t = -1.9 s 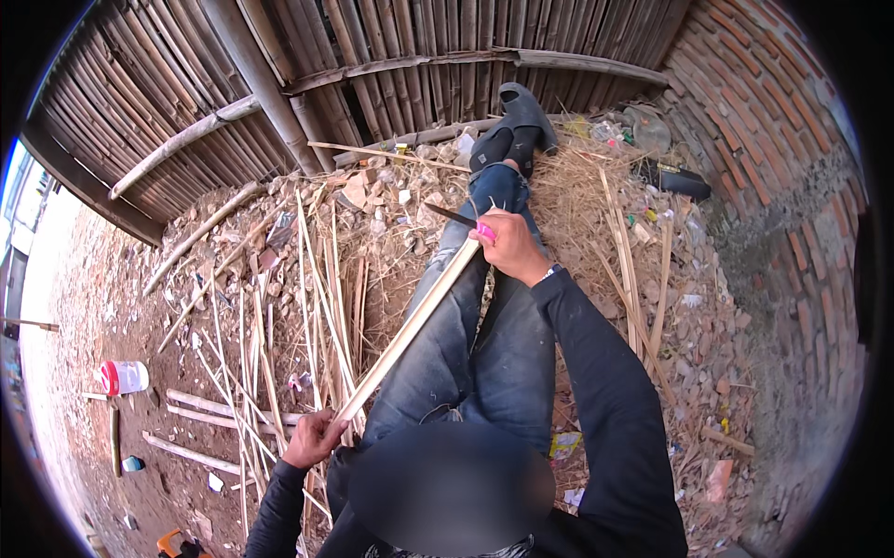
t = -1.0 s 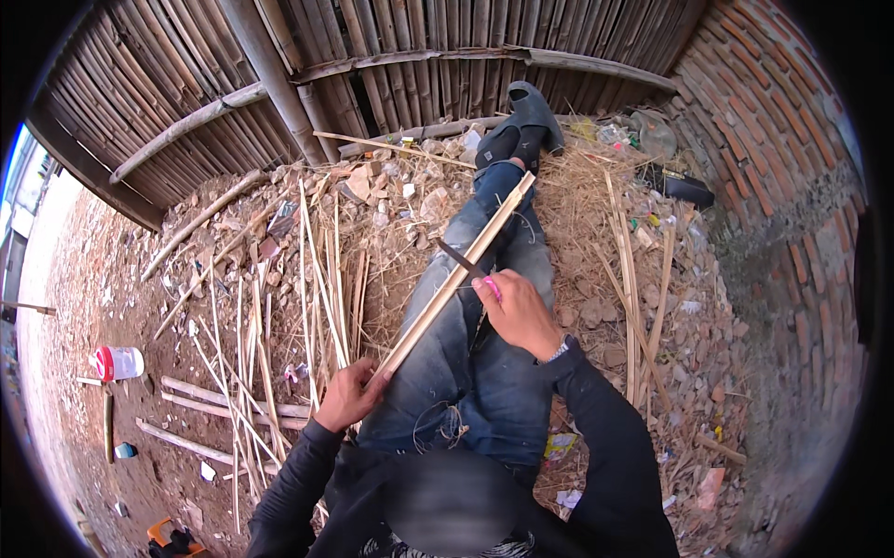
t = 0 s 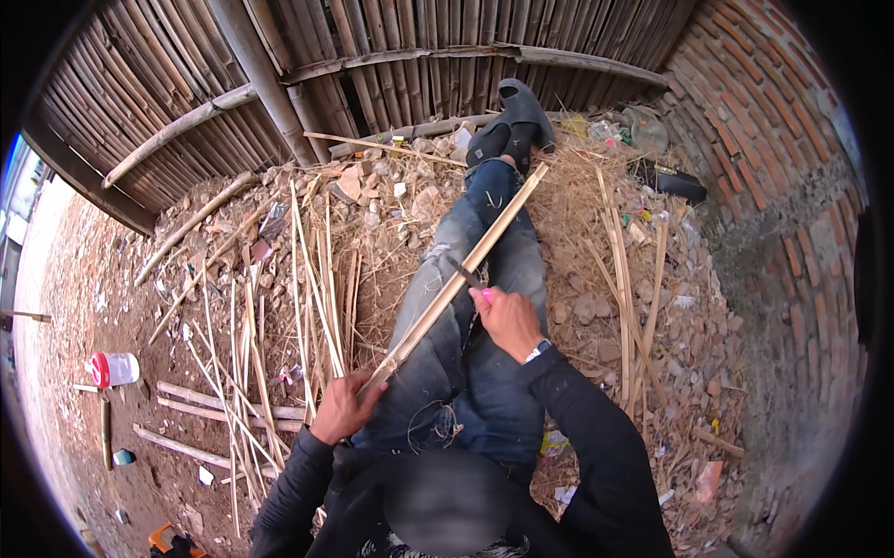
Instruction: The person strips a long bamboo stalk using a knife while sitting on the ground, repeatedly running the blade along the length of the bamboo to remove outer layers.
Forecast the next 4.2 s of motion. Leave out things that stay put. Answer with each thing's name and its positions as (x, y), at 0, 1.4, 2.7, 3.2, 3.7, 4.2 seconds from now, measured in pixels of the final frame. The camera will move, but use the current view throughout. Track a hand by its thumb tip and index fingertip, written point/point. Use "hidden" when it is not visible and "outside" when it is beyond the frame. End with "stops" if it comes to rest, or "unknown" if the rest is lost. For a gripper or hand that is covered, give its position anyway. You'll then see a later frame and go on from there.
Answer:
long split bamboo strip: (458, 279) (474, 242) (449, 293) (437, 324) (460, 290) (468, 283)
knife with pink handle: (472, 280) (465, 359) (466, 312) (541, 254) (468, 303) (489, 282)
left hand: (383, 386)/(373, 386) (402, 342)/(398, 335) (361, 409)/(349, 411) (332, 438)/(319, 439) (366, 400)/(359, 397) (373, 395)/(369, 378)
right hand: (472, 290)/(490, 305) (432, 377)/(457, 378) (468, 326)/(490, 332) (537, 264)/(551, 280) (471, 316)/(486, 332) (488, 293)/(500, 307)

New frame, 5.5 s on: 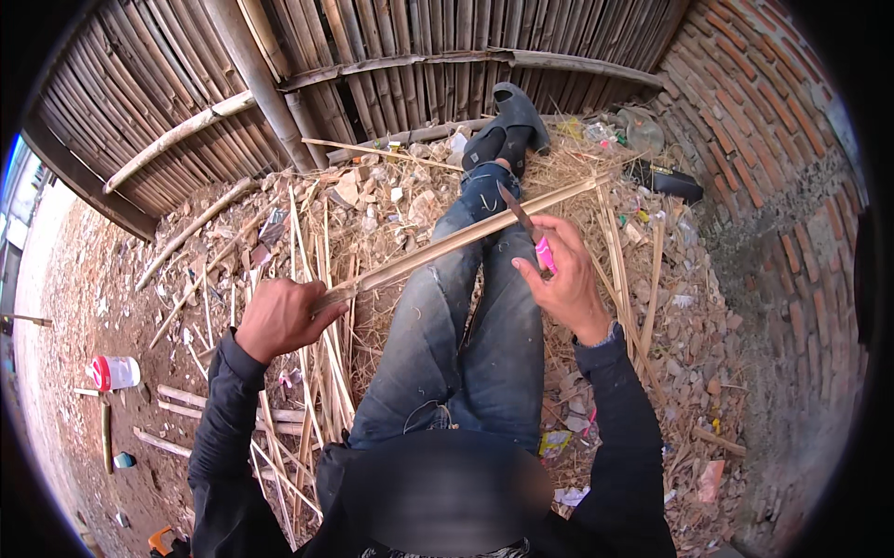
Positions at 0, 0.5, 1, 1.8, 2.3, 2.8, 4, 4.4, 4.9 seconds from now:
long split bamboo strip: (454, 241) (332, 134) (546, 134) (478, 226) (475, 233) (457, 232) (474, 237) (460, 271) (460, 269)
knife with pink handle: (531, 230) (560, 200) (621, 132) (454, 350) (440, 348) (462, 321) (453, 353) (463, 340) (449, 360)
left hand: (344, 310)/(307, 311) (287, 149)/(270, 110) (470, 296)/(456, 255) (414, 338)/(408, 310) (404, 346)/(396, 318) (394, 361)/(389, 334) (413, 348)/(404, 331) (381, 398)/(372, 384) (377, 403)/(368, 385)
right hand: (518, 259)/(538, 245) (524, 215)/(534, 212) (548, 126)/(579, 161) (456, 357)/(477, 374) (446, 357)/(469, 367) (465, 335)/(488, 343) (453, 363)/(474, 377) (469, 350)/(487, 361) (453, 370)/(476, 377)

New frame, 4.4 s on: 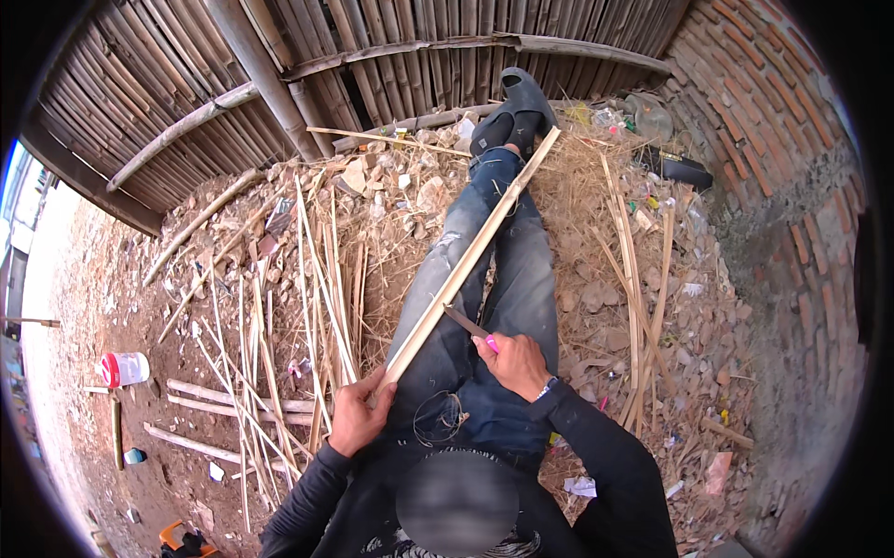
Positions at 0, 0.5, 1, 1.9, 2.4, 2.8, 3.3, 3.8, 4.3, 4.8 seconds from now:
long split bamboo strip: (469, 258) (470, 257) (474, 258) (461, 271) (455, 286) (441, 293) (452, 314) (429, 311) (453, 244) (467, 249)
knife with pink handle: (474, 328) (459, 349) (468, 337) (456, 346) (451, 362) (459, 346) (456, 351) (466, 339) (462, 351) (448, 350)
left hand: (391, 388)/(382, 374) (386, 393)/(377, 375) (394, 393)/(385, 374) (373, 413)/(365, 397) (355, 440)/(347, 424) (339, 451)/(334, 432) (333, 460)/(331, 442) (334, 468)/(327, 459) (378, 374)/(370, 388) (395, 366)/(385, 373)
right hand: (479, 339)/(498, 350) (463, 359)/(487, 366) (466, 354)/(487, 360) (460, 358)/(480, 366) (456, 371)/(478, 373) (460, 356)/(481, 363) (462, 359)/(484, 365) (468, 353)/(485, 360) (464, 361)/(482, 365) (453, 360)/(474, 367)

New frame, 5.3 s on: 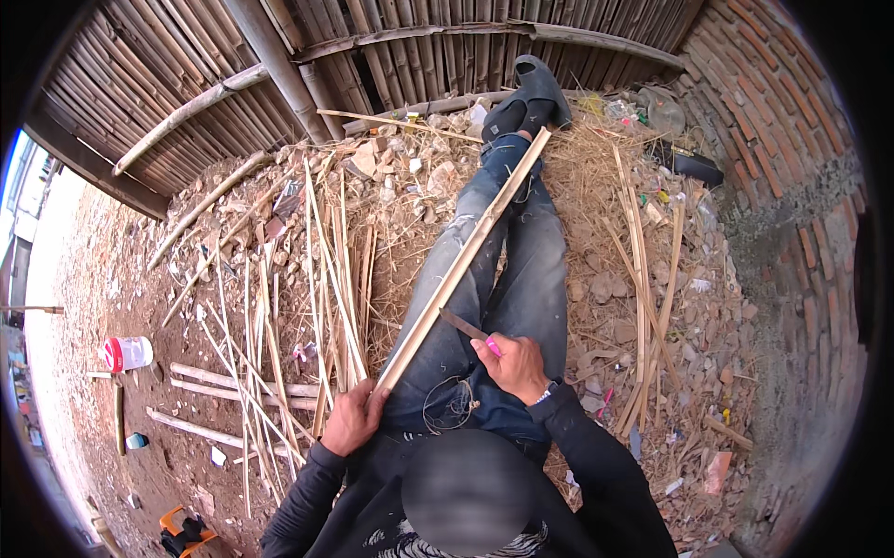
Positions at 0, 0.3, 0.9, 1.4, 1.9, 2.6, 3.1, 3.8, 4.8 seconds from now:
long split bamboo strip: (464, 261) (470, 254) (455, 268) (448, 281) (439, 291) (439, 294) (447, 286) (467, 259) (470, 260)
knife with pink handle: (474, 332) (486, 309) (472, 318) (480, 308) (479, 306) (513, 284) (496, 261) (551, 280) (507, 276)
left hand: (385, 392)/(377, 398) (391, 379)/(380, 387) (369, 404)/(358, 410) (357, 416)/(347, 423) (347, 431)/(339, 436) (340, 434)/(334, 436) (345, 413)/(340, 412) (369, 379)/(360, 386) (365, 366)/(350, 377)
right hand: (474, 343)/(490, 350) (486, 320)/(498, 336) (474, 329)/(493, 343) (479, 319)/(497, 335) (481, 318)/(499, 333) (500, 305)/(514, 325) (471, 274)/(485, 278) (547, 284)/(551, 304) (519, 277)/(523, 296)

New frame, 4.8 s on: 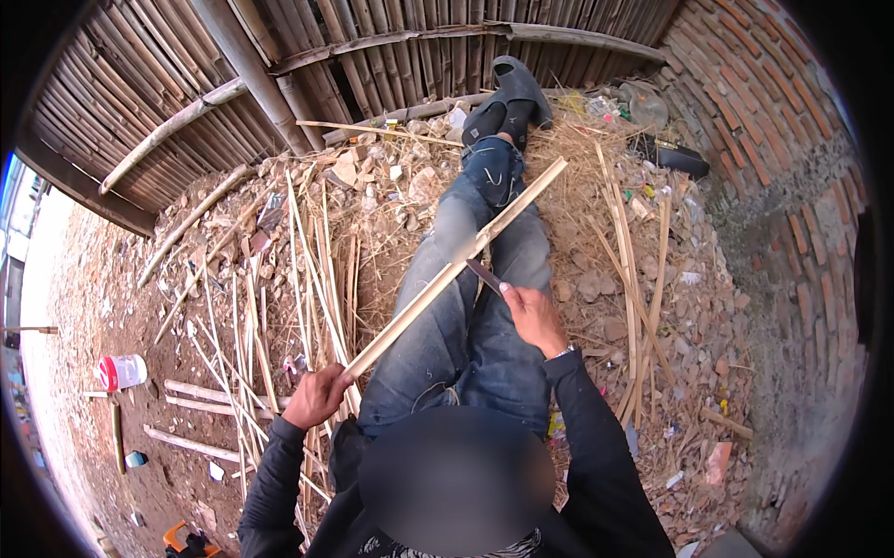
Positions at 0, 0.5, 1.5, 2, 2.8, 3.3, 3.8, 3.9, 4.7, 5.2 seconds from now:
long split bamboo strip: (455, 266) (456, 259) (450, 267) (462, 250) (447, 276) (467, 250) (475, 234) (479, 229) (480, 229) (489, 196)
knife with pink handle: (493, 282) (501, 259) (440, 284) (432, 291) (452, 257) (444, 298) (572, 260) (571, 243) (483, 241) (496, 250)
left hand: (353, 376)/(339, 387) (357, 367)/(355, 388) (363, 362)/(367, 386) (386, 339)/(390, 362) (327, 409)/(329, 418) (378, 368)/(369, 384) (385, 348)/(394, 366) (385, 346)/(396, 365) (387, 339)/(394, 361) (407, 332)/(415, 352)
right hand: (505, 282)/(510, 301) (511, 266)/(512, 285) (465, 281)/(469, 299) (449, 296)/(459, 316) (435, 283)/(462, 292) (440, 321)/(463, 323) (558, 282)/(559, 293) (568, 253)/(565, 270) (479, 258)/(483, 278) (469, 270)/(475, 287)

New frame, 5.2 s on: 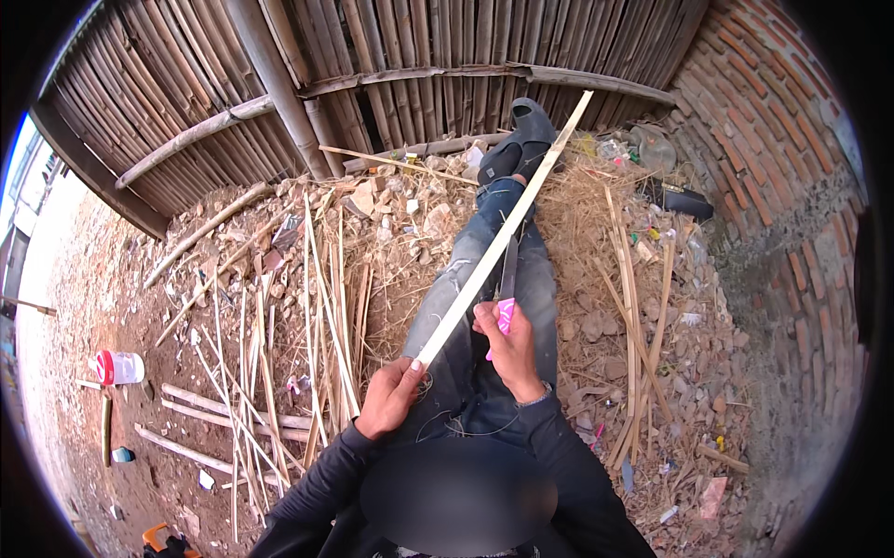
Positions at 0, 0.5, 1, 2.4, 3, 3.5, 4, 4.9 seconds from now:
long split bamboo strip: (503, 237) (540, 232) (573, 231) (577, 213) (567, 212) (379, 218) (440, 322) (418, 333)
knife with pink handle: (507, 289) (544, 251) (579, 246) (548, 246) (543, 245) (503, 258) (448, 314) (440, 334)
left hand: (418, 361)/(423, 382) (407, 361)/(405, 375) (320, 358)/(307, 335) (415, 319)/(413, 298) (362, 293)/(359, 277) (347, 244)/(323, 204) (391, 348)/(384, 348) (409, 346)/(402, 345)
right hand: (480, 306)/(485, 323) (498, 266)/(518, 285) (534, 255)/(552, 273) (510, 256)/(522, 272) (512, 264)/(524, 269) (513, 287)/(513, 280) (478, 308)/(478, 309) (444, 345)/(465, 351)

